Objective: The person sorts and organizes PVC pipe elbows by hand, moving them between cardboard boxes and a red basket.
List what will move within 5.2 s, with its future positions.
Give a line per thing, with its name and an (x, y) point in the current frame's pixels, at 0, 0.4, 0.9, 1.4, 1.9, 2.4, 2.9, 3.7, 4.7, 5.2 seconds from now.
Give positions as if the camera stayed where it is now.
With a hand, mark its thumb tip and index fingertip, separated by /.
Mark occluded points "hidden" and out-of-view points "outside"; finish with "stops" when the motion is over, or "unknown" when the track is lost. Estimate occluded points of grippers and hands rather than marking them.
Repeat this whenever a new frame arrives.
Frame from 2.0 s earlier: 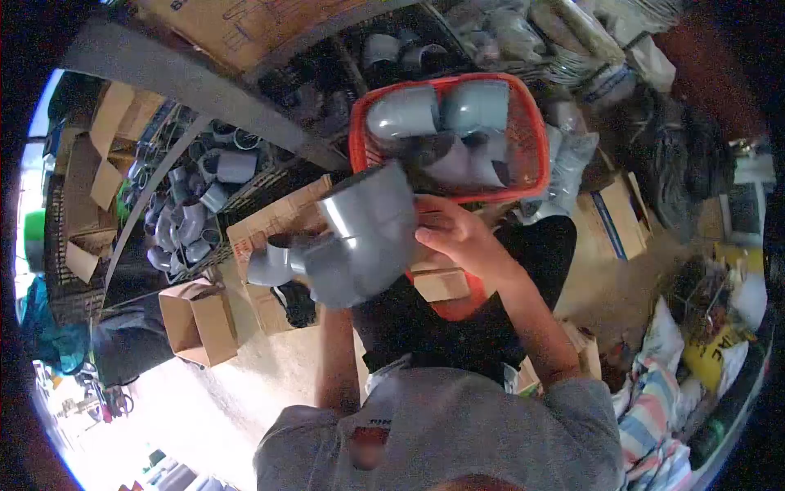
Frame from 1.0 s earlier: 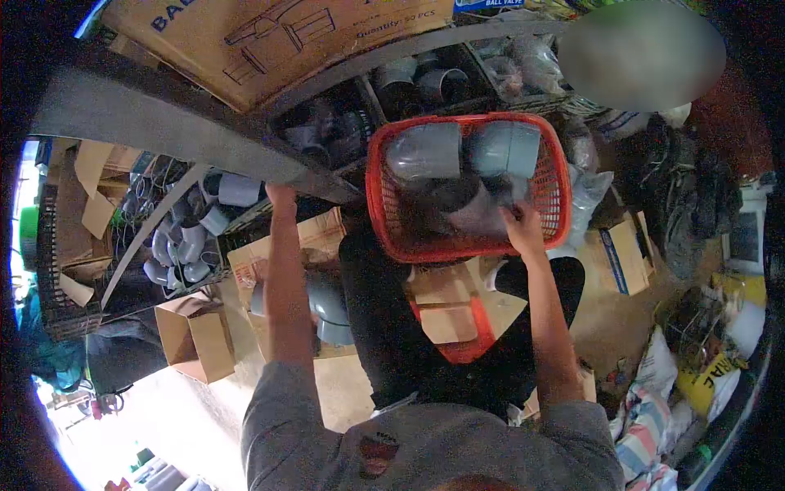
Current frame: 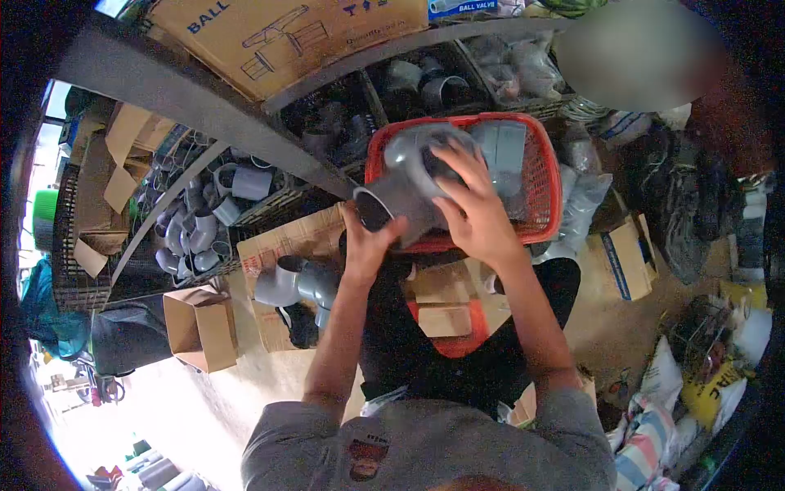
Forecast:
gray PVC elbow: (417, 178) (350, 109) (345, 112) hidden hidden hidden hidden hidden hidden hidden
glossy gray PVC elbow: (419, 151) (419, 151) (419, 151) (419, 151) (427, 158) (314, 260) (270, 183) hidden hidden hidden
blue-gray PVC elbow: (500, 153) (500, 153) (500, 153) (496, 149) (505, 185) (516, 206) (499, 210) (472, 225) (335, 110) (319, 119)
left hand: (414, 226)/(371, 192) (350, 103)/(335, 120) (336, 104)/(333, 128) (404, 124)/(397, 122) (435, 185)/(405, 133) (306, 287)/(280, 277) (259, 190)/(258, 209) (285, 183)/(291, 178) (358, 123)/(334, 115) (375, 98)/(376, 97)
right hand: (440, 198)/(441, 176) (520, 145)/(538, 118) (512, 175)/(521, 166) (510, 173)/(514, 171) (526, 220)/(532, 211) (537, 243)/(540, 239) (527, 242)/(531, 232) (505, 260)/(507, 253) (526, 208)/(535, 179) (494, 191)/(505, 158)

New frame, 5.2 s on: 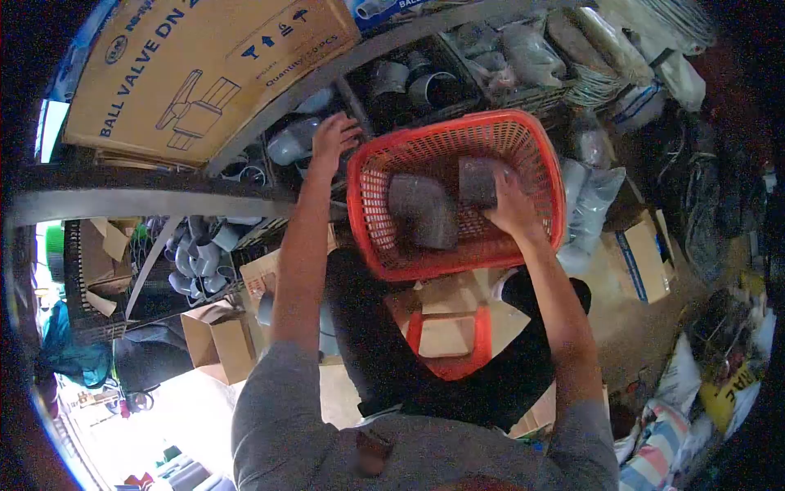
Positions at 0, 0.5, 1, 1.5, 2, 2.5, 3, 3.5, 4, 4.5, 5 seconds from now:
dark gray PVC elbow: (485, 183) (485, 177) (402, 162) (285, 150) hidden hidden hidden hidden hidden hidden hidden
dark gray PVC elbow: (423, 206) (423, 206) (423, 206) (423, 206) (423, 206) (431, 208) (429, 207) (240, 296) (254, 200) hidden hidden
large blue-gray PVC elbow: (313, 310) (313, 310) (313, 310) (313, 310) (313, 310) (313, 310) (313, 310) (313, 310) (313, 310) (313, 310) (324, 323)
left hand: (343, 117)/(347, 114) (428, 209)/(427, 200) (366, 180)/(366, 167) (265, 141)/(276, 157) (310, 128)/(304, 126) (411, 194)/(391, 173) (428, 210)/(414, 207) (207, 341)/(212, 349) (245, 202)/(241, 200) (308, 190)/(308, 177) (312, 298)/(297, 289)
right hand: (486, 207)/(496, 168) (492, 205)/(499, 160) (446, 199)/(434, 145) (590, 288)/(605, 261) (556, 330)/(579, 300) (509, 321)/(530, 286) (497, 307)/(512, 276) (478, 285)/(492, 254) (476, 291)/(489, 261) (470, 289)/(478, 262) (467, 293)/(478, 264)

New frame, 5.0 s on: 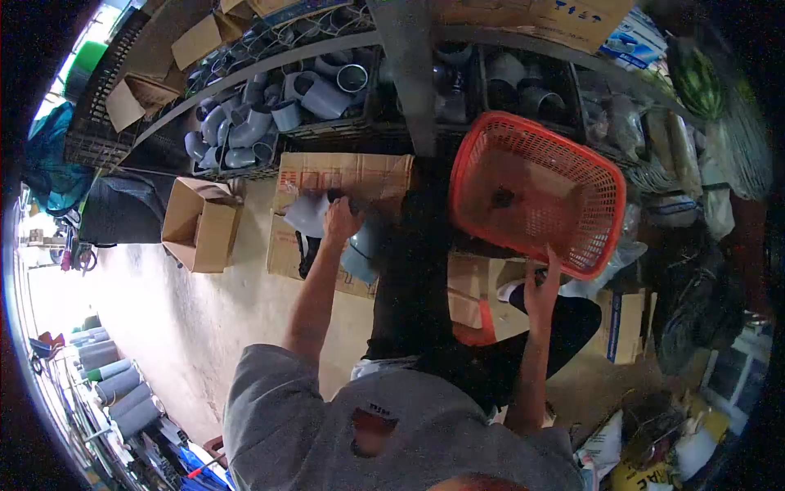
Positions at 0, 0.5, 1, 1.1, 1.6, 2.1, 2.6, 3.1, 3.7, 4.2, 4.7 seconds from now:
large blue-gray PVC elbow: (359, 243) (353, 197) (441, 87) (455, 71) stops
light gray PVC elbow: (308, 215) (308, 215) (308, 215) (308, 215) (308, 215) (314, 216) (299, 192) (388, 60) (391, 61) (404, 56) (398, 53)
left hand: (361, 213)/(348, 198) (322, 183)/(322, 180) (353, 57)/(358, 52) (397, 55)/(402, 52) (339, 140)/(334, 140) (341, 229)/(302, 205) (298, 210)/(288, 195) (369, 59)/(368, 58) (382, 77)/(373, 66) (350, 119)/(350, 120) (394, 77)/(377, 64)
right hand: (533, 268)/(550, 249) (541, 271)/(555, 253) (538, 268)/(555, 249) (540, 267)/(555, 247) (533, 270)/(551, 251) (534, 268)/(552, 250) (537, 271)/(555, 251) (537, 269)/(557, 249) (537, 267)/(554, 249) (580, 293)/(593, 281) (602, 336)/(610, 335)

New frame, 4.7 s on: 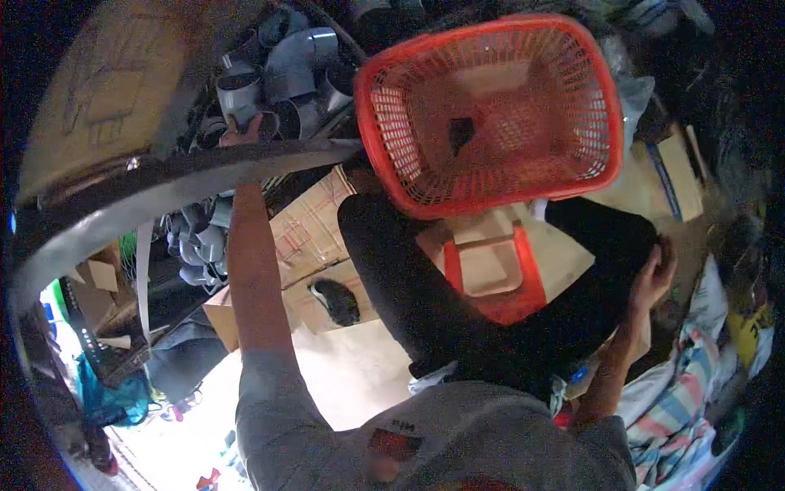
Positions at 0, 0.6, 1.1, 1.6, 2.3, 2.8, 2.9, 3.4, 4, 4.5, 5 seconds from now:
light gray PVC elbow: (240, 96) (254, 124) stops
black cloth: (335, 302) (335, 302) (335, 302) (338, 286) (341, 311) outside outside outside (314, 443) (277, 442) (277, 446)
red plastic basket: (488, 117) (488, 117) (488, 117) (488, 117) (517, 117) (705, 284) (715, 294) (625, 301) (333, 357) (260, 389) (265, 381)
red plastic stool: (503, 298) (503, 298) (503, 298) (503, 298) (503, 298) (503, 298) (503, 298) (503, 298) (503, 298) (503, 298) (474, 400)
left hand: (257, 119)/(234, 122) (280, 133)/(273, 134) (324, 253)/(316, 244) (347, 283)/(338, 276) (296, 279)/(332, 273) (593, 476)/(582, 445) (595, 479)/(589, 449) outside/(512, 468) (298, 431)/(307, 423) (255, 429)/(281, 433) (263, 435)/(279, 436)
right hand: (655, 246)/(665, 237) (664, 262)/(673, 250) (657, 258)/(673, 238) (583, 246)/(593, 209) (605, 183)/(603, 167) (748, 362)/(745, 330) unknown

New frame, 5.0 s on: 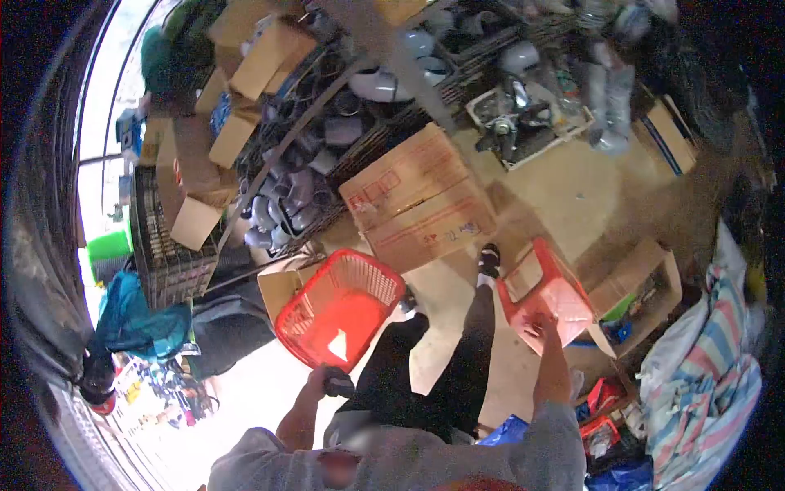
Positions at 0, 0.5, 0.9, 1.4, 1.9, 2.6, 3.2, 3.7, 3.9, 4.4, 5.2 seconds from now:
black cloth: (339, 385) (300, 374) (281, 365) (291, 351) (326, 277) (332, 179) (298, 307) (326, 363) (335, 358) (288, 314) (382, 252)
red plastic basket: (340, 311) (308, 307) (295, 302) (312, 273) (397, 208) (418, 190) stops
red plastic stool: (548, 304) (501, 347) (442, 370) (460, 356) (399, 310) (397, 293) stops
left hand: (328, 367)/(342, 375) (292, 356)/(301, 360) (278, 349)/(283, 347) (282, 328)/(294, 338) (327, 249)/(335, 252) (351, 156)/(353, 152) (300, 294)/(301, 290) (339, 352)/(340, 348) (345, 346)/(343, 344) (297, 302)/(298, 301) (320, 162)/(313, 157)
right hand: (543, 314)/(537, 313) (478, 359)/(486, 358) (421, 372)/(430, 371) (427, 360)/(429, 360) (411, 342)/(410, 342) (474, 251)/(483, 254) (447, 306)/(450, 310) (451, 373)/(452, 372) (450, 374)/(451, 372) (451, 304)/(459, 304) (405, 256)/(407, 240)

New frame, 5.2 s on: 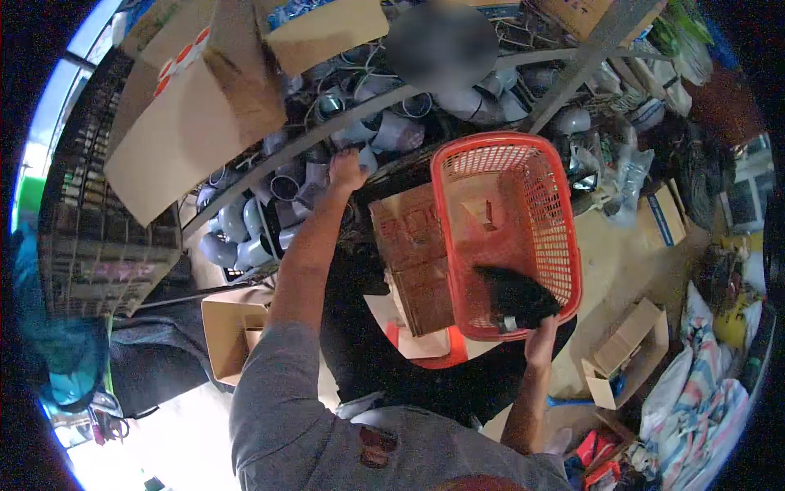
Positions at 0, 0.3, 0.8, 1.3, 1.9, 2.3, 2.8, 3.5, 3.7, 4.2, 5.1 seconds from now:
black cloth: (515, 298) (540, 292) (476, 387) (488, 379) (499, 283) (486, 283) (495, 409) (483, 388) (448, 399) (483, 326) hidden
short blue-gray PVC coupling: (362, 162) (364, 174) (437, 318) (430, 365) (460, 324) (496, 313) (447, 367) (452, 365) (446, 343) (435, 296) (442, 312)
left hand: (365, 160)/(354, 151) (363, 176)/(356, 172) (418, 364)/(432, 330) (430, 424)/(449, 385) (483, 366)/(503, 341) (454, 289)/(503, 298) (452, 422)/(469, 367) (513, 423)/(515, 379) (477, 397)/(484, 369) (468, 300)/(469, 286) (419, 293)/(430, 290)
right hand: (544, 306)/(534, 285) (552, 323)/(561, 302) (441, 396)/(451, 373) (523, 397)/(472, 356) (531, 282)/(493, 277) (548, 283)/(504, 280) (502, 424)/(523, 371) (477, 379)/(454, 353) (441, 398)/(419, 382) (493, 323)/(501, 291) (438, 361)/(436, 335)

